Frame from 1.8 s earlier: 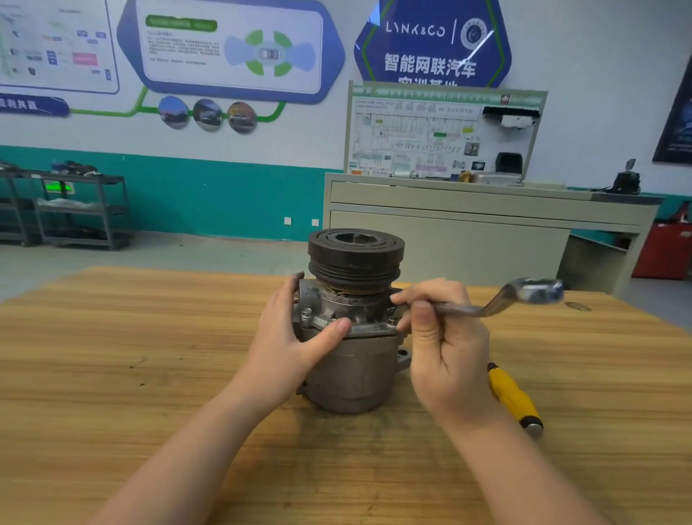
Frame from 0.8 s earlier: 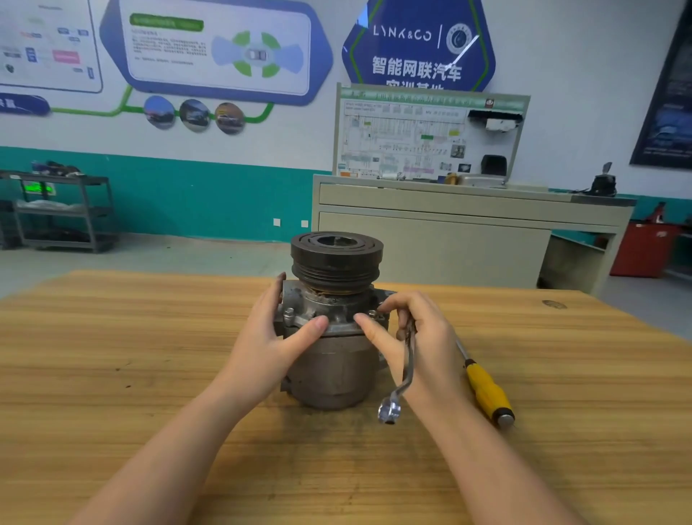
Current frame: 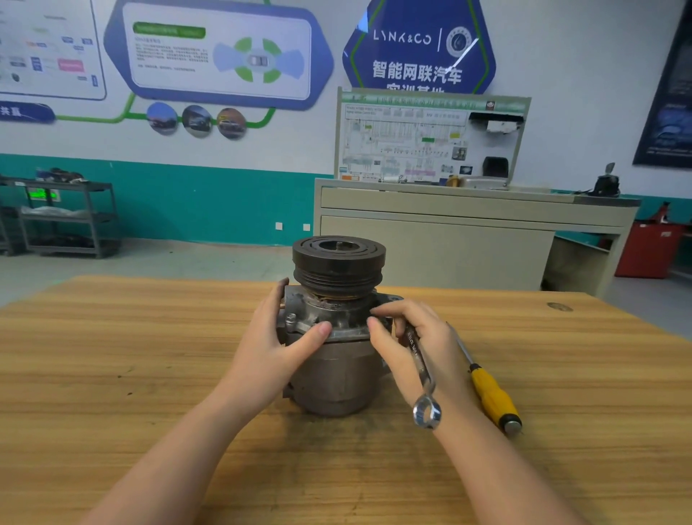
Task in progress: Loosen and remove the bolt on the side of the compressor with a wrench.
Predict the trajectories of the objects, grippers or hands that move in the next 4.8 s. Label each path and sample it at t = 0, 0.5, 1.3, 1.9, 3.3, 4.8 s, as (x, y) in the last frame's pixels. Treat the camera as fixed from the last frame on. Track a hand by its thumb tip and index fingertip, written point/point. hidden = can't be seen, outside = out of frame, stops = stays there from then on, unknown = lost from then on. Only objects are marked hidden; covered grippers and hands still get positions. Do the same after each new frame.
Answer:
silver offset ring wrench: (416, 353) (412, 355) (413, 353) (405, 347) (493, 332) (370, 296)
short metal bolt: (372, 320) (376, 321) (375, 320) (376, 318) hidden (153, 375)
left hand: (336, 320)/(295, 271) (335, 325)/(297, 273) (332, 326)/(296, 271) (335, 322)/(296, 272) (168, 354)/(116, 358) (332, 317)/(287, 277)
right hand: (369, 322)/(369, 316) (363, 320)/(373, 317) (373, 320)/(367, 316) (364, 319)/(378, 319) (432, 269)/(422, 289) (355, 299)/(366, 305)

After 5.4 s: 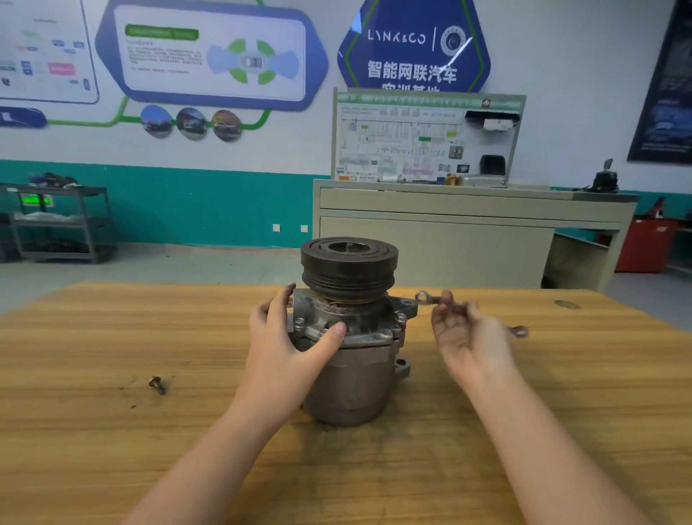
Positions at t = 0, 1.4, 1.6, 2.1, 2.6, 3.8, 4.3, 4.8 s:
silver offset ring wrench: (471, 313) (505, 280) (435, 295) (475, 308) (476, 298) (505, 311) (509, 282) (442, 279)
right hand: (465, 298)/(460, 296) (473, 268)/(474, 270) (398, 295)/(399, 296) (468, 295)/(462, 292) (429, 285)/(413, 292) (459, 287)/(442, 294) (489, 270)/(476, 276) (410, 282)/(405, 289)

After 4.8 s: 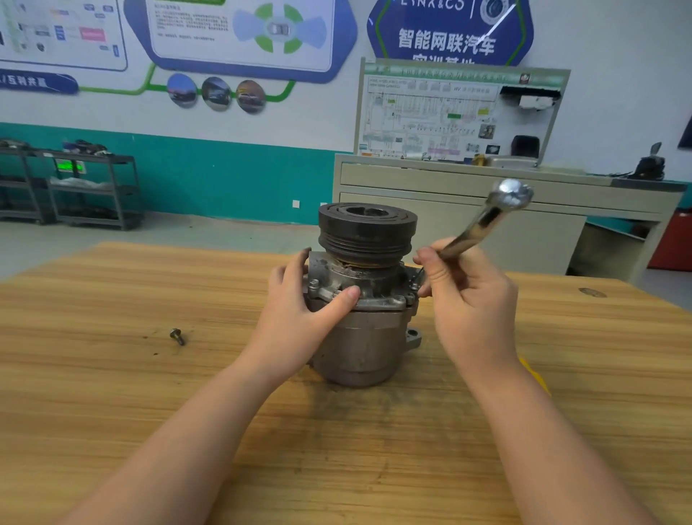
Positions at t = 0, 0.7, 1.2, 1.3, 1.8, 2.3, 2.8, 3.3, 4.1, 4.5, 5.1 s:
silver offset ring wrench: (460, 245) (495, 278) (508, 250) (476, 263) (488, 280) (497, 264) (478, 274) (502, 240) (530, 277) (542, 286) (511, 220)
right hand: (426, 246)/(421, 253) (488, 264)/(474, 261) (469, 237)/(458, 242) (430, 255)/(416, 262) (476, 266)/(470, 263) (449, 246)/(434, 259) (472, 260)/(468, 260) (456, 239)/(452, 243) (504, 254)/(495, 259) (497, 257)/(488, 262) (480, 231)/(468, 233)

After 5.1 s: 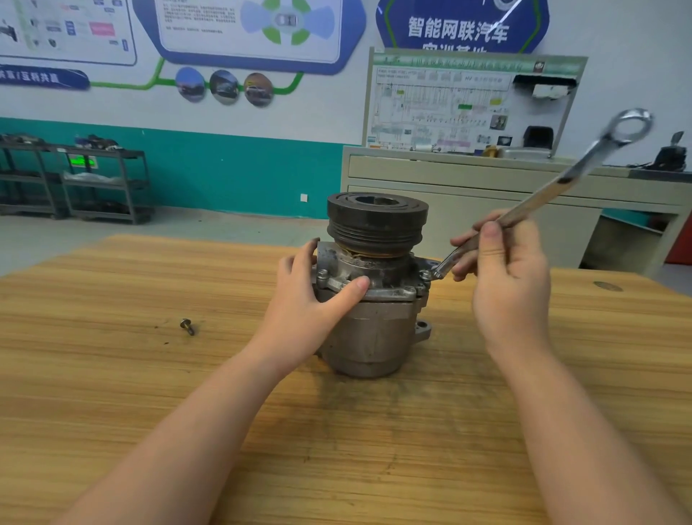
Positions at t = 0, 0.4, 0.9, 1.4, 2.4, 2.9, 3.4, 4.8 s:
silver offset ring wrench: (527, 207) (422, 239) (560, 245) (513, 241) (524, 266) (486, 258) (481, 258) (487, 264)
right hand: (493, 219)/(480, 221) (415, 245)/(412, 254) (536, 224)/(509, 237) (460, 227)/(454, 246) (509, 251)/(511, 252) (414, 266)/(433, 277) (421, 270)/(425, 273) (416, 266)/(422, 264)

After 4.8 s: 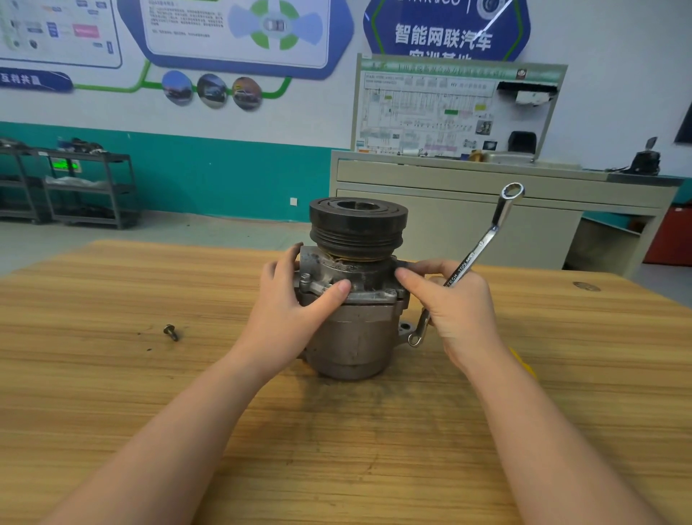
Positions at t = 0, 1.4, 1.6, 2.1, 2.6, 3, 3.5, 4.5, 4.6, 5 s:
right hand: (397, 270)/(403, 268) (406, 270)/(406, 275) (403, 263)/(406, 270) (413, 272)/(405, 270) (400, 271)/(404, 272) (407, 272)/(404, 273) (399, 267)/(406, 272) (398, 270)/(404, 273) (405, 271)/(400, 269) (404, 268)/(403, 265)

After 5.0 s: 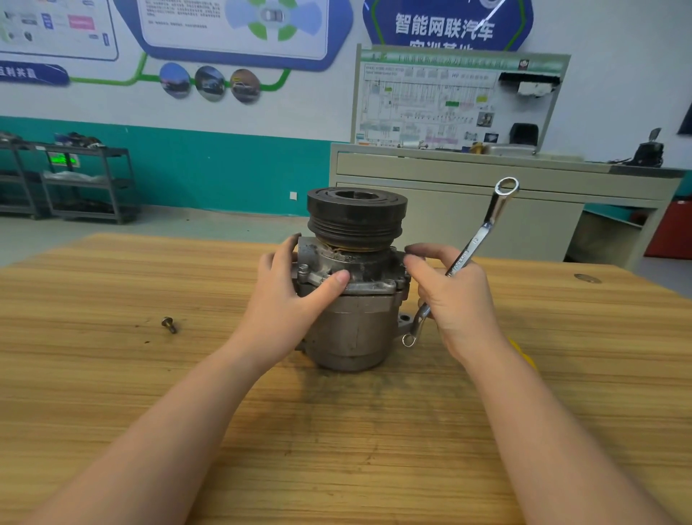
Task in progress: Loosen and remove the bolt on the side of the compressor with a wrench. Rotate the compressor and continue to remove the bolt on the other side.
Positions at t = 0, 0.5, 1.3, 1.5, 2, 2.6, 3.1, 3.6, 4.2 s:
silver offset ring wrench: (460, 262) (461, 262) (455, 264) (459, 262) (460, 263) (459, 265) (478, 257) (441, 257) (427, 268)
short metal bolt: (407, 265) (407, 266) (407, 265) (407, 265) (407, 265) (408, 266) (417, 248) (354, 274) hidden
left hand: (344, 273)/(301, 227) (345, 272)/(300, 227) (345, 271)/(300, 226) (344, 272)/(301, 226) (345, 274)/(301, 225) (346, 272)/(300, 227) (352, 269)/(293, 218) (364, 277)/(355, 258) (239, 214)/(236, 195)
right hand: (404, 258)/(403, 255) (408, 260)/(404, 259) (401, 259)/(405, 262) (403, 254)/(405, 258) (410, 260)/(404, 256) (409, 258)/(403, 257) (413, 238)/(416, 242) (357, 266)/(373, 274) (383, 244)/(352, 249)

